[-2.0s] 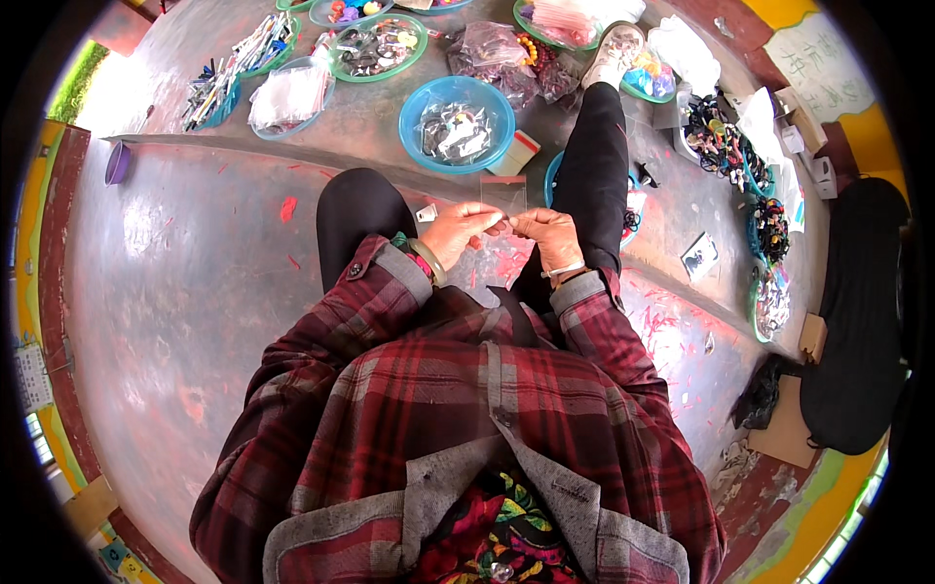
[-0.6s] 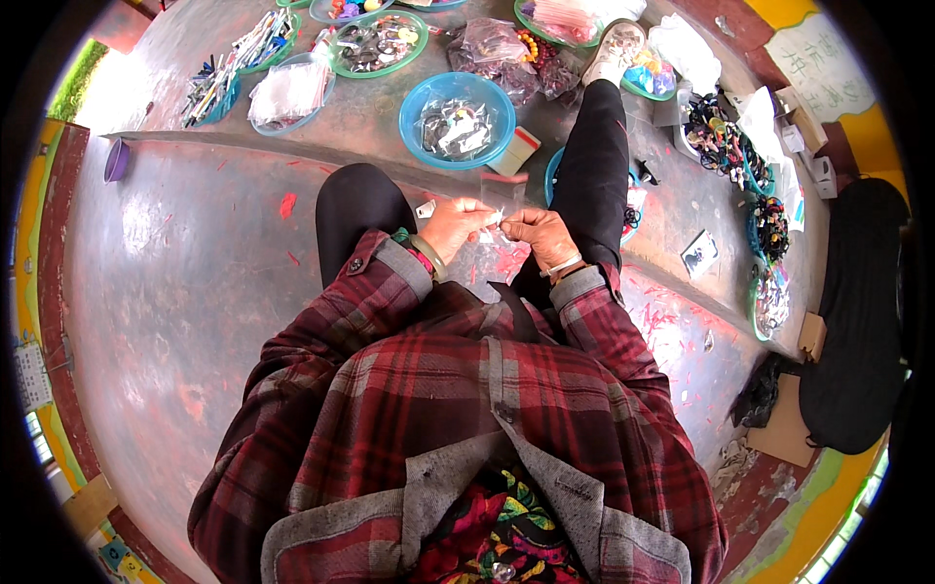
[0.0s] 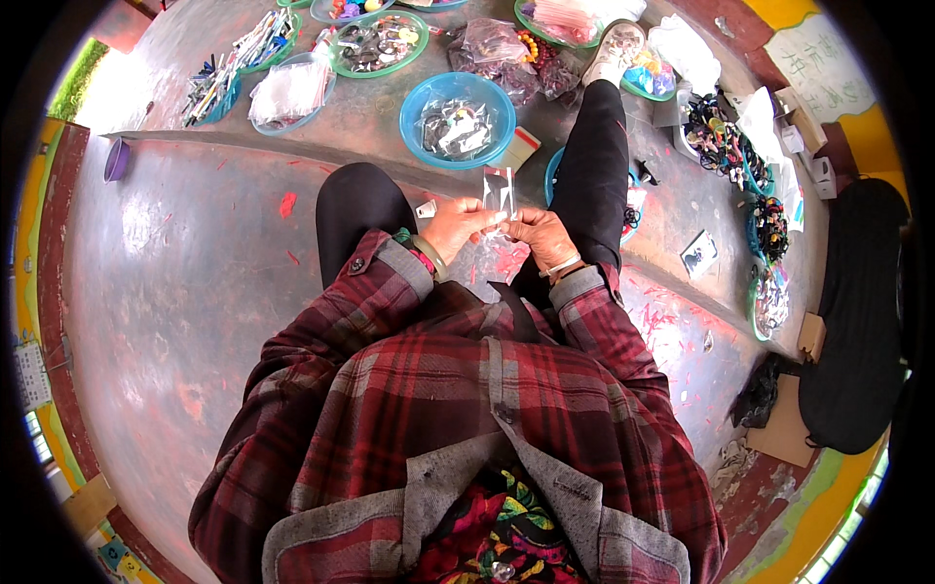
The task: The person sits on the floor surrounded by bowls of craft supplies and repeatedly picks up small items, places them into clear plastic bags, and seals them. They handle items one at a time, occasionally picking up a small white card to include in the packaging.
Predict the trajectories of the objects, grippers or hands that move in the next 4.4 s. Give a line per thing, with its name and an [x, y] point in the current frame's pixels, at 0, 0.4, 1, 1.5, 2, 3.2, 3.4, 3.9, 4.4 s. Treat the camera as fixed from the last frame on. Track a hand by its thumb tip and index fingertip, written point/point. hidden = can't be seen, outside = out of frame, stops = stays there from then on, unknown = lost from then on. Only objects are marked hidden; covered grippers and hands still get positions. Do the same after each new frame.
clear plastic bag with red strip: [498, 199] [509, 198] [520, 203] [516, 203] [494, 202] [500, 230] [504, 218] stops
left hand: [498, 214]/[495, 222] [497, 214]/[505, 223] [504, 219]/[505, 229] [499, 222]/[502, 220] [500, 213]/[509, 217] [501, 235]/[502, 228] [491, 211]/[495, 213] [488, 204]/[496, 207] [491, 204]/[502, 205]
right hand: [506, 226]/[501, 220] [514, 217]/[516, 217] [521, 212]/[525, 217] [514, 213]/[526, 222] [497, 223]/[508, 221] [512, 224]/[511, 227] [526, 210]/[519, 213] [522, 213]/[510, 217] [526, 209]/[508, 215]

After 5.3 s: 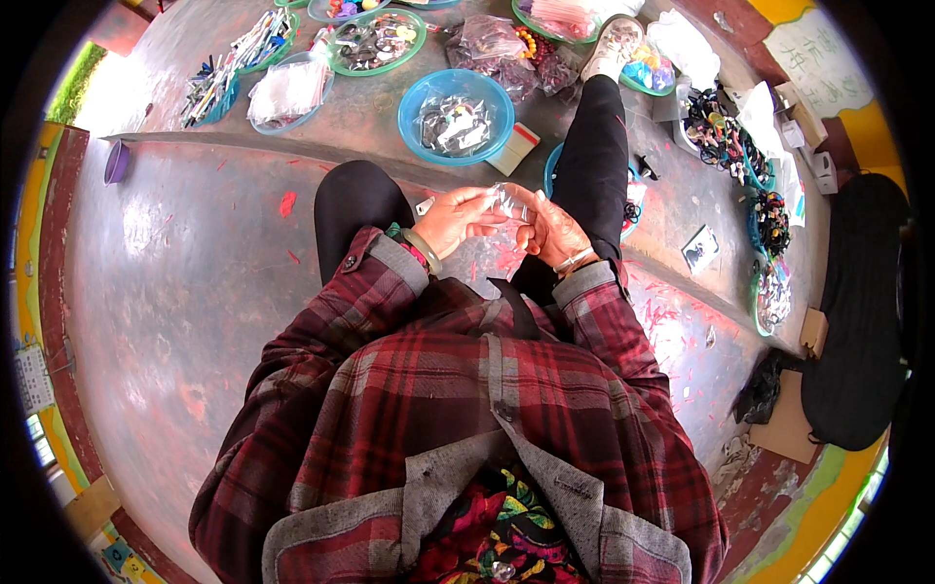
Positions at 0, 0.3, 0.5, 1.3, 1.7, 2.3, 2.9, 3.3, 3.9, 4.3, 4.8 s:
clear plastic bag with red strip: [508, 206] [510, 203] [511, 203] [504, 212] [503, 215] [496, 205] [491, 217] stops
left hand: [485, 198]/[498, 194] [481, 197]/[487, 199] [482, 199]/[487, 199] [487, 197]/[500, 199] [491, 201]/[505, 199] [478, 188]/[495, 190] [489, 212]/[497, 209] [484, 203]/[495, 204] [488, 207]/[493, 209] stops
right hand: [544, 192]/[508, 192] [547, 189]/[509, 189] [548, 188]/[512, 188] [532, 198]/[500, 204] [529, 201]/[500, 209] [526, 209]/[517, 197] [509, 230]/[506, 216] [506, 235]/[500, 216] [645, 191]/[651, 191] [641, 189]/[644, 190] [630, 192]/[635, 196]

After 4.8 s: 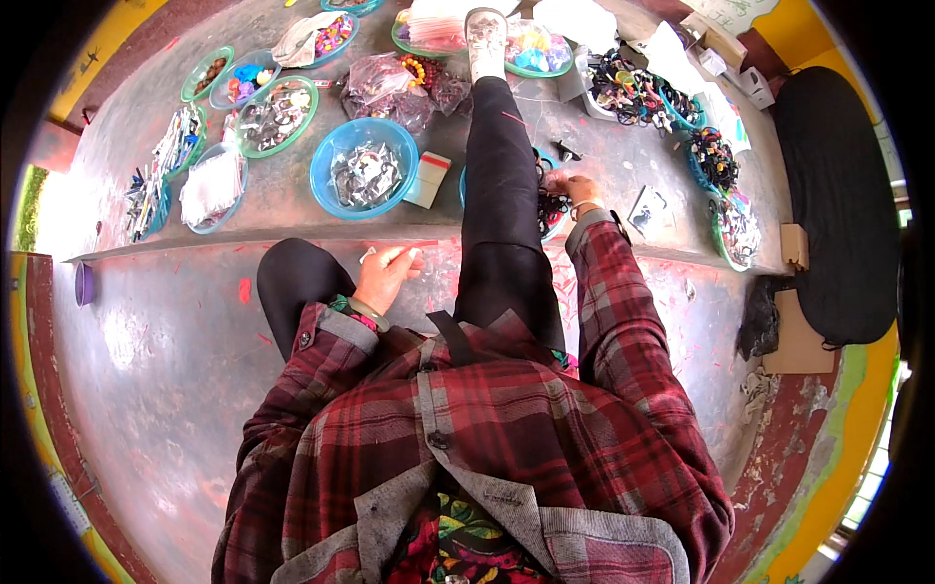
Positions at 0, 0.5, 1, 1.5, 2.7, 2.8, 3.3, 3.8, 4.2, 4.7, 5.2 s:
filled clear plastic packet: [554, 181] [576, 141] [457, 146] [420, 156] [353, 154] stops
black hair tie with blue bead: hidden hidden hidden hidden hidden hidden [559, 207] [574, 200] [589, 184] [483, 190] [419, 230]
right hand: [557, 180]/[564, 182] [599, 150]/[594, 154] [492, 145]/[489, 143] [444, 152]/[445, 156] [624, 185]/[620, 182] [622, 204]/[617, 202] [562, 202]/[566, 199] [582, 193]/[577, 194] [603, 182]/[594, 182] [510, 174]/[502, 177] [430, 222]/[430, 222]

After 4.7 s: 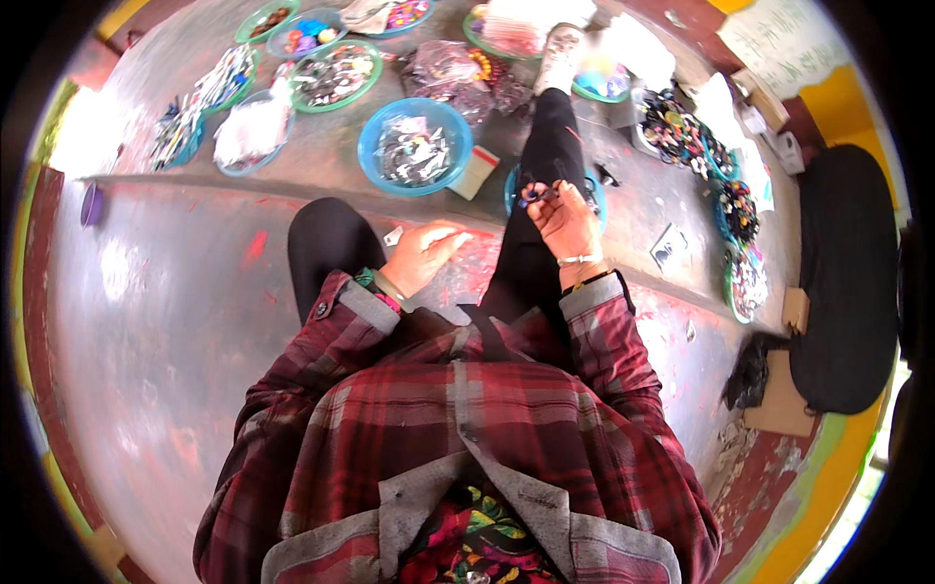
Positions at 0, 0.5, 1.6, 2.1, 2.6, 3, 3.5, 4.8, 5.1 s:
clear plastic bag with red strip: [470, 242] [462, 240] [455, 260] [447, 250] [445, 257] stops
black hair tie with blue bead: [538, 194] [468, 217] [464, 256] [470, 229] [460, 249] [460, 255] [457, 257] [455, 268] [452, 271]
left hand: [458, 240]/[467, 237] [450, 241]/[460, 234] [453, 268]/[456, 265] [438, 247]/[443, 251] [443, 251]/[443, 253] [448, 260]/[452, 257] [449, 255]/[455, 254] stops
right hand: [567, 185]/[558, 186] [481, 212]/[481, 212] [464, 255]/[455, 256] [482, 230]/[479, 228] [467, 253]/[464, 244] [464, 255]/[463, 246] [466, 250]/[461, 246] [463, 252]/[455, 242] [461, 257]/[452, 243]

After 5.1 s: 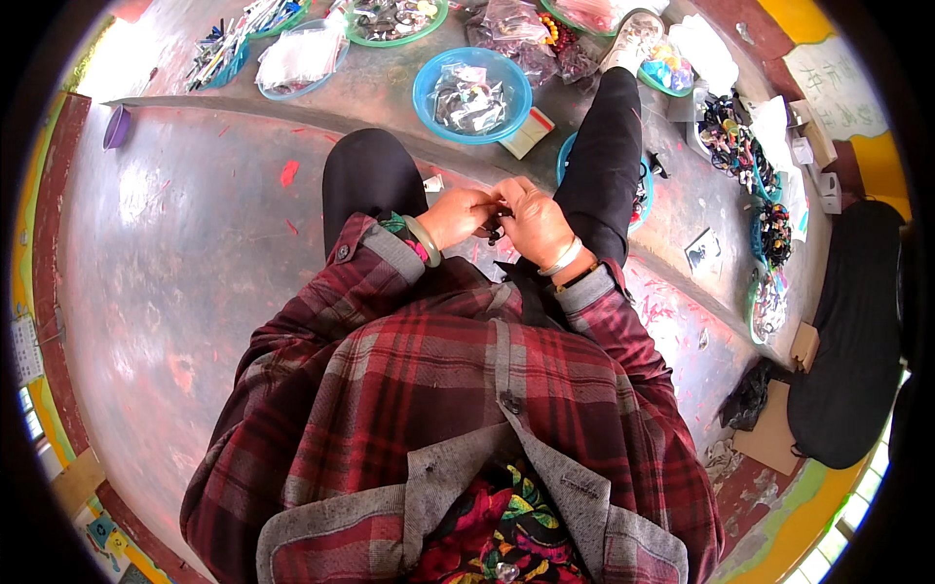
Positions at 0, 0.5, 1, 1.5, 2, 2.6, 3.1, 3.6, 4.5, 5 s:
clear plastic bag with red strip: [492, 216] [494, 216] [494, 213] [490, 210] [492, 212] [492, 197] [497, 197] [499, 197] [485, 185] [486, 172]
black hair tie with blue bead: [495, 225] [497, 223] [496, 222] [490, 218] [495, 223] [494, 204] [501, 207] [500, 206] [488, 195] [492, 186]
left hand: [496, 208]/[505, 209] [494, 204]/[503, 207] [494, 201]/[505, 202] [488, 192]/[502, 193] [490, 189]/[505, 194] [476, 174]/[493, 175] [484, 175]/[496, 179] [483, 181]/[493, 184] [463, 166]/[477, 165] [458, 157]/[472, 156]
right hand: [508, 212]/[502, 196] [515, 207]/[507, 202] [512, 208]/[508, 195] [514, 202]/[507, 177] [509, 214]/[501, 177] [512, 200]/[509, 191] [516, 195]/[511, 196] [517, 192]/[512, 197] [503, 203]/[495, 203] [512, 197]/[502, 199]

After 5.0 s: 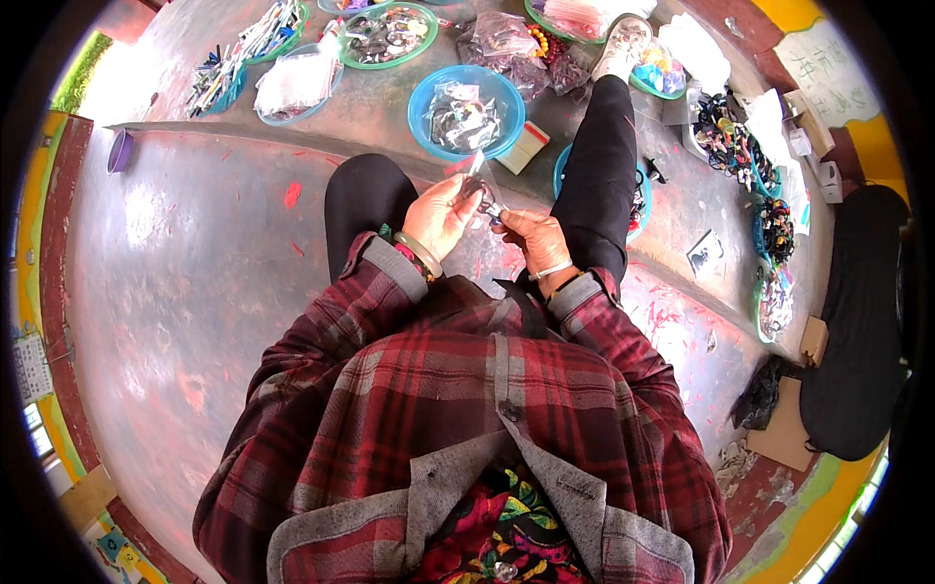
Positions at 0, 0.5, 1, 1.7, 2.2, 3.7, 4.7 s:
clear plastic bag with red strip: [482, 191] [493, 208] [495, 220] [497, 222] hidden [501, 228] [493, 220]
black hair tie with blue bead: [488, 204] [490, 219] [493, 229] hidden hidden [498, 231] [493, 222]
left hand: [453, 178]/[467, 176] [481, 193]/[491, 195] [484, 198]/[494, 199] [497, 215]/[506, 207] [496, 222]/[504, 214] [499, 221]/[505, 218] [480, 199]/[491, 201]
right hand: [509, 215]/[499, 217] [516, 203]/[513, 193] [517, 206]/[514, 208] [507, 212]/[506, 207] [506, 217]/[512, 218] [513, 216]/[511, 216] [575, 204]/[575, 202]

